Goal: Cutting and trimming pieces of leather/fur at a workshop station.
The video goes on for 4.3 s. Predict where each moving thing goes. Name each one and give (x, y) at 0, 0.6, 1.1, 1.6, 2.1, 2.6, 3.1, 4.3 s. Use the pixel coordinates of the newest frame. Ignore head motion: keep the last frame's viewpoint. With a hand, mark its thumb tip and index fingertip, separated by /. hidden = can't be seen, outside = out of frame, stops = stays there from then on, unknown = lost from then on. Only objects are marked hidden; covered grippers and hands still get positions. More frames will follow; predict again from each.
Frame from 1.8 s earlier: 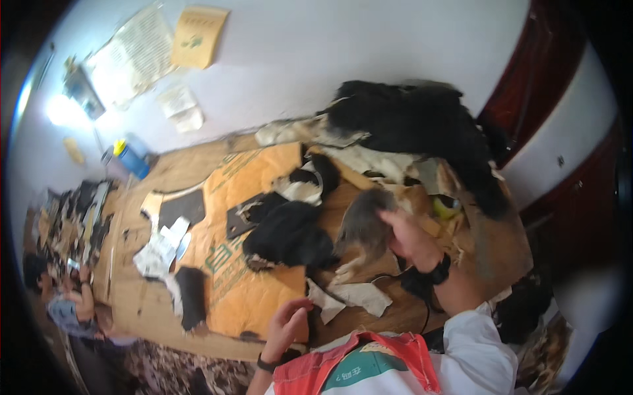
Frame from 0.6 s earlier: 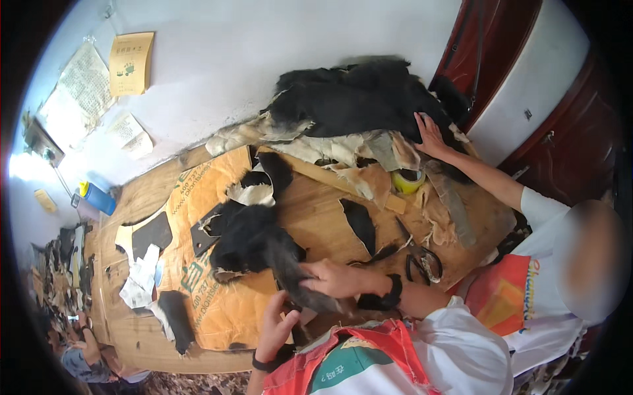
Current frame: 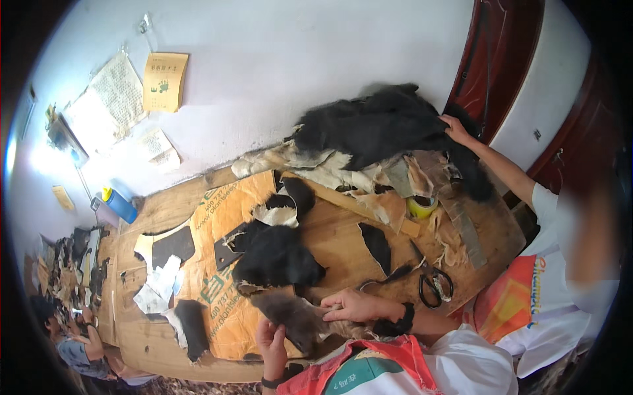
grey-brown triangular fur piece: (294, 316) (302, 317) (303, 319) (305, 319) (306, 320) (305, 321) (306, 315) (219, 345)
left hand: (283, 328)/(275, 313) (289, 328)/(288, 319) (291, 326)/(287, 312) (294, 330)/(294, 319) (290, 329)/(290, 318) (292, 333)/(291, 323) (281, 321)/(288, 315) (215, 352)/(215, 352)
right hand: (325, 322)/(326, 315) (326, 307)/(319, 294) (334, 310)/(326, 298) (336, 311)/(330, 301) (331, 309)/(335, 303) (331, 312)/(334, 305) (337, 302)/(336, 298) (226, 325)/(228, 325)

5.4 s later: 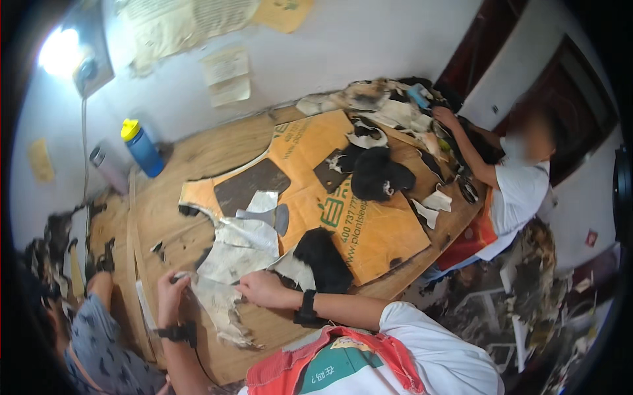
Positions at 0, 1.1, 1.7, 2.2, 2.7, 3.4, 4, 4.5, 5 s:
grey-brown triangular fur piece: (220, 306) (278, 247) (377, 233) (370, 269) (341, 231) (352, 219) stops
large black fur piece with white underside: (381, 175) (381, 175) (381, 175) (381, 175) (381, 175) (381, 175) (381, 175) (381, 175) (384, 126)
small pointed black fur scrap: (431, 164) (431, 164) (431, 164) (431, 164) (431, 164) (431, 164) (430, 162) (403, 162) hidden
left hand: (189, 280)/(189, 278) (255, 273)/(259, 257) (373, 242)/(368, 235) (332, 255)/(341, 268) (321, 286)/(313, 281) (327, 270)/(314, 267) (332, 268)/(326, 265) (342, 266)/(340, 267) (339, 266)/(340, 267)
right hand: (238, 286)/(248, 291) (355, 271)/(357, 265) (378, 235)/(375, 210) (370, 255)/(378, 251) (349, 216)/(343, 212) (370, 202)/(369, 194) (434, 172)/(433, 168) (397, 154)/(403, 151) (379, 103)/(381, 110)

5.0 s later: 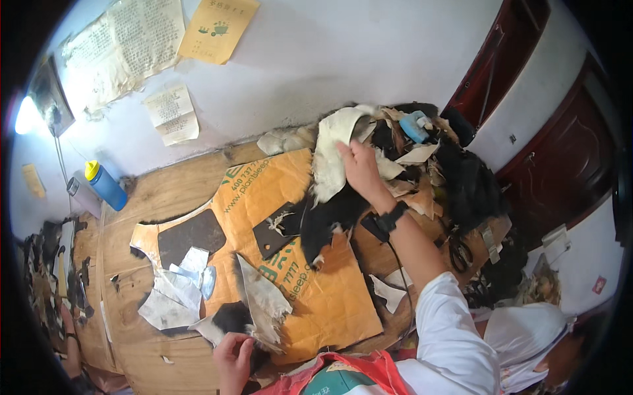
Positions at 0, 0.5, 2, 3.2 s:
large black fur piece with white underside: (331, 183) (301, 267) (274, 196) (232, 176)
left hand: (250, 340)/(254, 340) (231, 328)/(245, 317) (215, 324)/(201, 295) (264, 329)/(257, 331)
right hand: (338, 146)/(343, 154) (323, 306)/(303, 287) (354, 167)/(339, 151) (323, 293)/(313, 291)

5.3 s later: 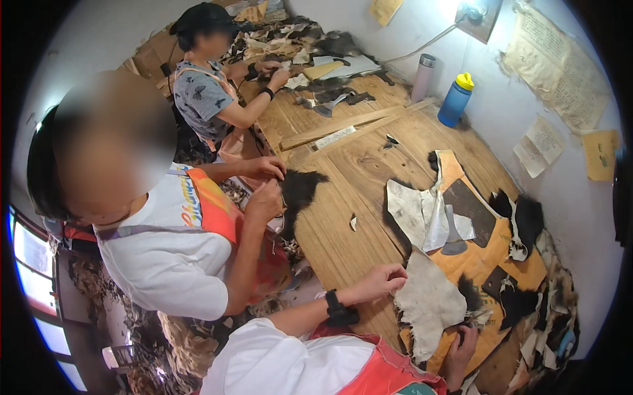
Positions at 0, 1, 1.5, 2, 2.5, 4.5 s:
curled hide scrap with dark fur: (300, 191) (300, 191) (300, 191) (300, 191) (300, 191) (359, 185)
left hand: (405, 281)/(405, 281) (397, 280)/(397, 281) (394, 278)/(396, 280) (396, 278)/(398, 280) (396, 279)/(397, 280) (341, 192)/(347, 195)
right hand: (460, 337)/(462, 331) (459, 337)/(462, 331) (457, 338)/(463, 330) (460, 336)/(464, 330) (460, 334)/(467, 326) (359, 251)/(354, 246)

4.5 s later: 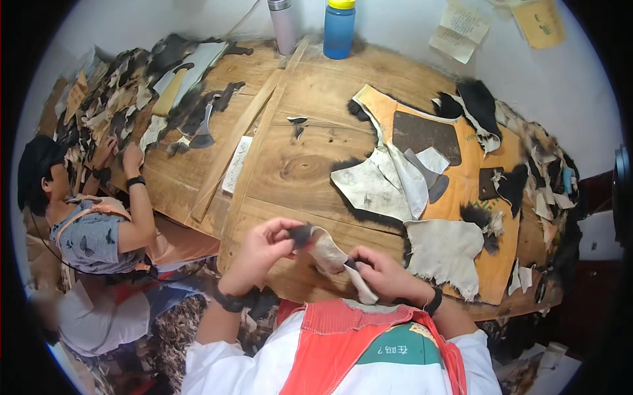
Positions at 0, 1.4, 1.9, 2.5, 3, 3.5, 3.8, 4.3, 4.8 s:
grey-brown triangular fur piece: (485, 223) (485, 223) (492, 222) (408, 234) (310, 226) (315, 191) (316, 195) (459, 218) (463, 217)
curled hide scrap with dark fur: (329, 255) (550, 218) hidden hidden hidden hidden hidden hidden hidden
left hand: (296, 234)/(302, 229) (369, 266)/(368, 268) (443, 274)/(440, 274) (405, 238)/(405, 219) (295, 206)/(292, 199) (306, 168)/(302, 165) (301, 169)/(301, 162) (387, 246)/(386, 253) (370, 218)/(371, 179)
right hand: (357, 266)/(348, 264) (536, 220)/(529, 219) (492, 236)/(490, 240) (441, 242)/(439, 234) (352, 242)/(357, 249) (354, 220)/(358, 238) (358, 224)/(362, 231) (494, 224)/(494, 229) (536, 224)/(538, 225)

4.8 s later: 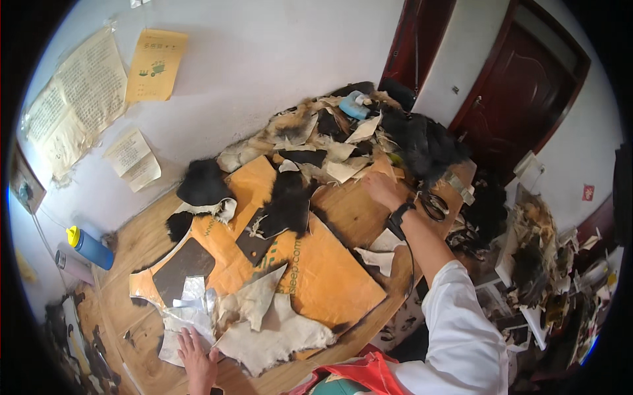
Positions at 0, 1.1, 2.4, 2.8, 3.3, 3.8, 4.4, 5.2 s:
small oblong hide piece with black fur: hidden hidden (266, 357) (266, 364) (211, 392) (194, 383) (190, 373) outside
curved-blade metal leather knife: (205, 302) (205, 302) (205, 302) (205, 302) (205, 302) (205, 302) (194, 300) (165, 359)
left hand: (217, 353)/(190, 330) (217, 360)/(189, 339) (260, 376)/(256, 361) (265, 378)/(257, 370) outside (179, 381)/(174, 381) (173, 361)/(171, 361) outside
right hand: (361, 184)/(365, 179) (364, 157)/(367, 155) (327, 228)/(316, 218) (295, 361)/(280, 351) (202, 370)/(209, 367) (211, 375)/(213, 365) (202, 308)/(193, 295) (155, 354)/(150, 350)

